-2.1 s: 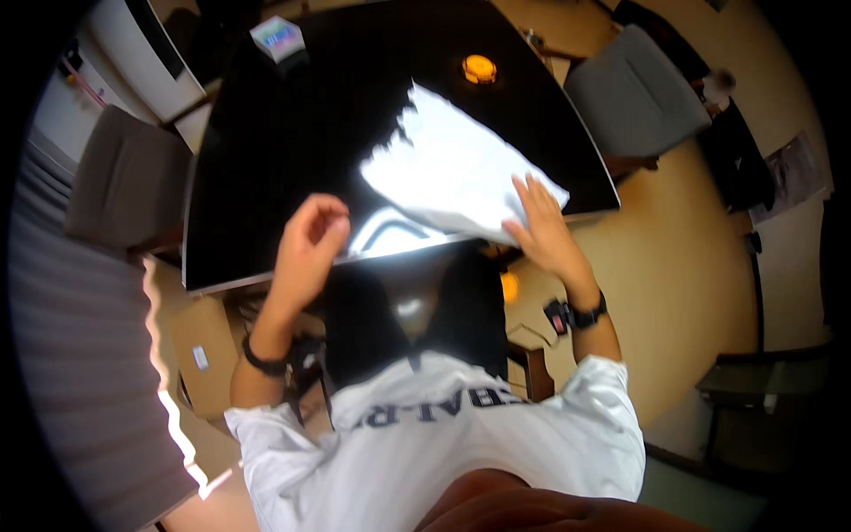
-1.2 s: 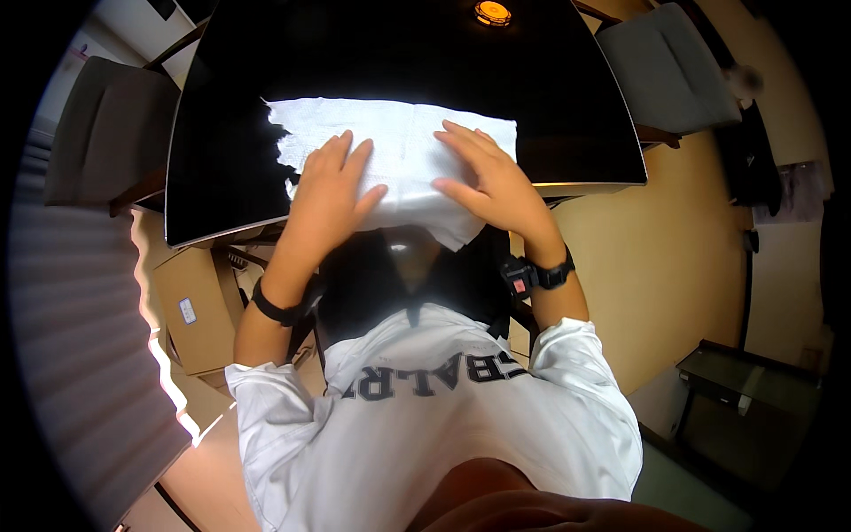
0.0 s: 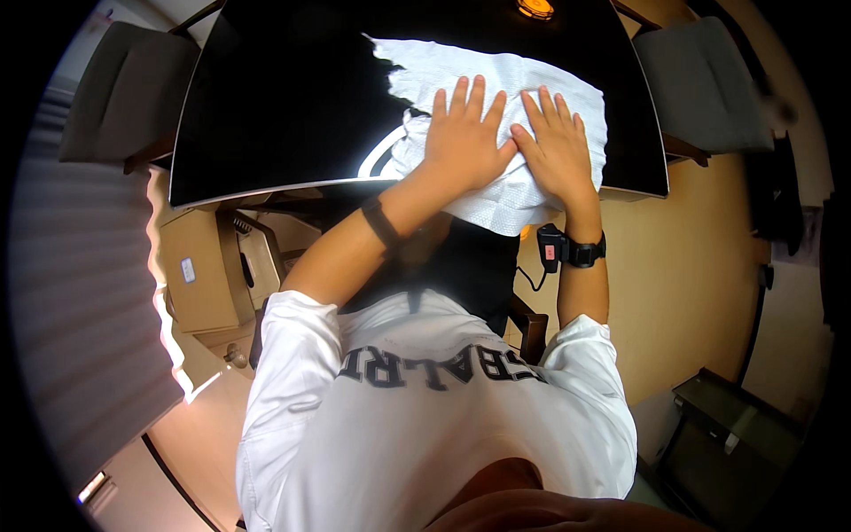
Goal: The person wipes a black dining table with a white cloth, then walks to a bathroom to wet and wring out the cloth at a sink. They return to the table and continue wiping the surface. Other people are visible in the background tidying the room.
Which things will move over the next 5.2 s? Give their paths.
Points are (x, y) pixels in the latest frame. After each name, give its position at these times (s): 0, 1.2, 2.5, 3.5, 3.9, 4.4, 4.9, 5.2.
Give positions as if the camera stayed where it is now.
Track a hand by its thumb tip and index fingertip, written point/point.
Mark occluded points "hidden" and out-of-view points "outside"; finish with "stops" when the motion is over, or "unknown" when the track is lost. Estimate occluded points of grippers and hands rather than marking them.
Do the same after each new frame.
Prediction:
white cloth with frayed edge: (505, 130) (243, 139) (588, 123) (498, 72) (511, 89) (513, 103) (510, 86) (508, 76)
left hand: (514, 137)/(500, 91) (211, 165)/(202, 137) (488, 177)/(491, 122) unknown
right hand: (514, 128)/(528, 95) (204, 166)/(215, 121) (646, 141)/(658, 126) (505, 85)/(508, 49) (496, 80)/(500, 41) (489, 90)/(502, 46) unknown

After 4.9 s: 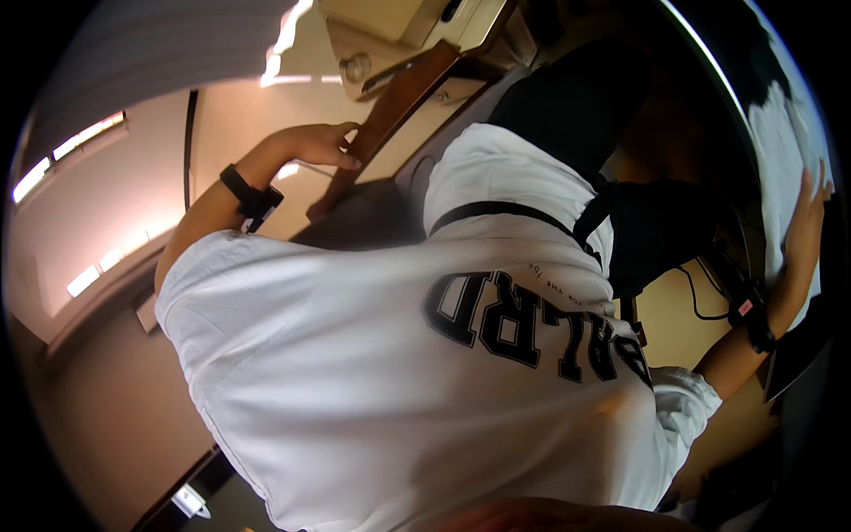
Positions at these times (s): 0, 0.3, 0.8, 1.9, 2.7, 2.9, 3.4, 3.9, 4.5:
white cloth with frayed edge: (797, 177) (801, 171) (799, 177) (785, 204) (785, 198) (766, 125) (709, 33) (763, 117) (803, 259)
left hand: (356, 169)/(359, 128) (338, 215)/(334, 184) (397, 242)/(382, 238) (621, 137)/(632, 138) (722, 158)/(741, 154) (734, 127)/(759, 98) (712, 63)/(705, 13) (766, 171)/(774, 117) (780, 324)/(806, 280)

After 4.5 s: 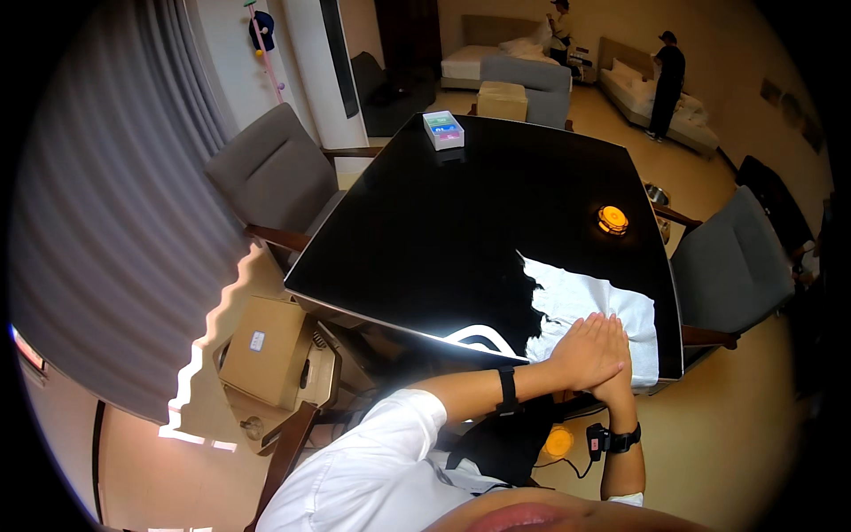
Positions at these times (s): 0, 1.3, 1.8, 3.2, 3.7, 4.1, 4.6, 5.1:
white cloth with frayed edge: (590, 319) (354, 274) (355, 270) (483, 314) (475, 307) (467, 319) (443, 324) (387, 288)
left hand: (619, 361)/(608, 320) (349, 275)/(342, 256) (352, 270)/(336, 254) (501, 340)/(495, 305) (489, 325)/(481, 295) (479, 324)/(468, 292) (439, 327)/(421, 296) (360, 291)/(345, 271)
right hand: (579, 359)/(598, 320) (333, 292)/(344, 255) (331, 293)/(336, 254) (471, 343)/(486, 306) (461, 335)/(476, 296) (446, 331)/(455, 296) (410, 338)/(425, 293) (341, 315)/(348, 271)

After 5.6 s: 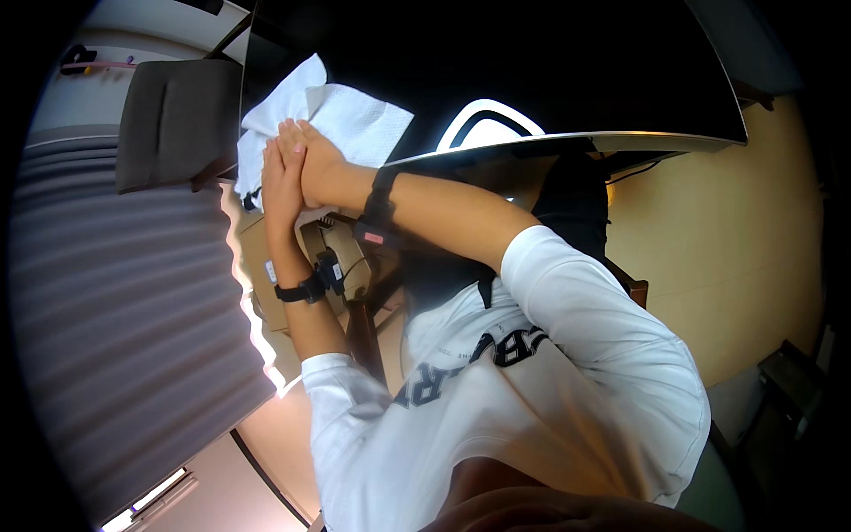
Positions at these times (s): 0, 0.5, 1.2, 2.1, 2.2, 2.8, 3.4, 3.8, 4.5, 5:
white cloth with frayed edge: (312, 130) (308, 130) (551, 55) outside outside outside outside (494, 23) (719, 58) (619, 76)
left hand: (295, 146)/(275, 137) (311, 148)/(286, 103) (355, 17)/(397, 33) (398, 44)/(371, 81) (395, 44)/(368, 79) (404, 43)/(380, 78) (420, 47)/(390, 81) (397, 39)/(381, 71) (397, 36)/(380, 69) (410, 38)/(391, 67)
right hand: (294, 181)/(274, 141) (294, 180)/(277, 112) (550, 72)/(598, 28) outside outside outside outside/(699, 5) (516, 31)/outside (735, 87)/(745, 85) (610, 100)/(618, 61)

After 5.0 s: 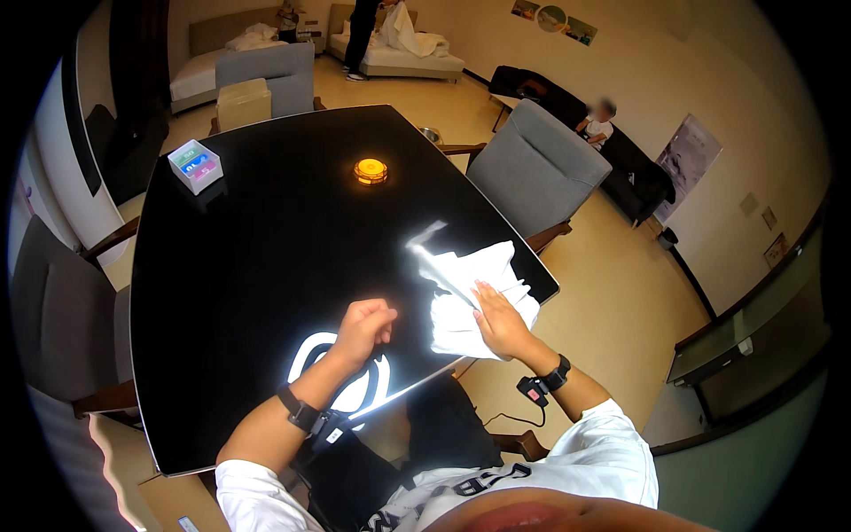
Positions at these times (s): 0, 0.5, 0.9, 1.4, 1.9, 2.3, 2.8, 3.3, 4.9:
white cloth with frayed edge: (479, 298) (519, 250) (527, 255) (524, 254) (526, 261) (528, 265) (485, 299) (515, 262) (414, 293)
left hand: (393, 310)/(385, 328) (397, 308)/(390, 328) (401, 310)/(395, 329) (402, 310)/(397, 330) (404, 310)/(396, 329) (404, 310)/(398, 329) (400, 310)/(391, 330) (396, 306)/(384, 326) (387, 293)/(389, 301)
right hand: (478, 313)/(476, 289) (536, 255)/(536, 256) (543, 257)/(545, 263) (541, 257)/(542, 260) (543, 258)/(545, 263) (540, 259)/(546, 264) (479, 316)/(487, 287) (515, 265)/(528, 252) (385, 315)/(378, 292)

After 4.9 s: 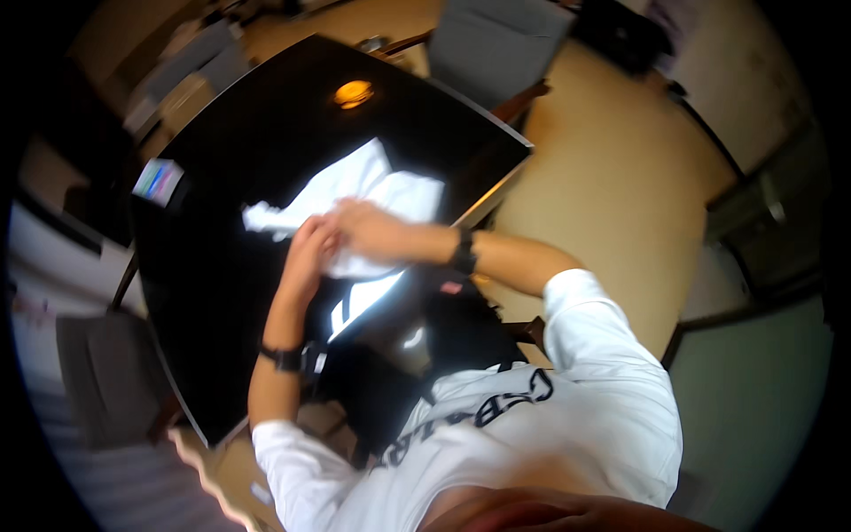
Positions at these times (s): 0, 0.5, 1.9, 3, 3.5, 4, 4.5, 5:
white cloth with frayed edge: (362, 210) (335, 221) (267, 321) (278, 196) (234, 168) (217, 157) (238, 127) (291, 96)
left hand: (328, 223)/(335, 229) (348, 238)/(326, 216) (285, 325)/(258, 315) (286, 200)/(272, 192) (240, 170)/(227, 166) (225, 150)/(211, 152) (242, 124)/(230, 125) (289, 89)/(281, 87)
right hand: (344, 242)/(332, 222) (354, 247)/(336, 207) (287, 341)/(259, 309) (286, 209)/(274, 183) (240, 177)/(231, 159) (223, 156)/(213, 144) (243, 126)/(235, 115) (289, 94)/(288, 91)

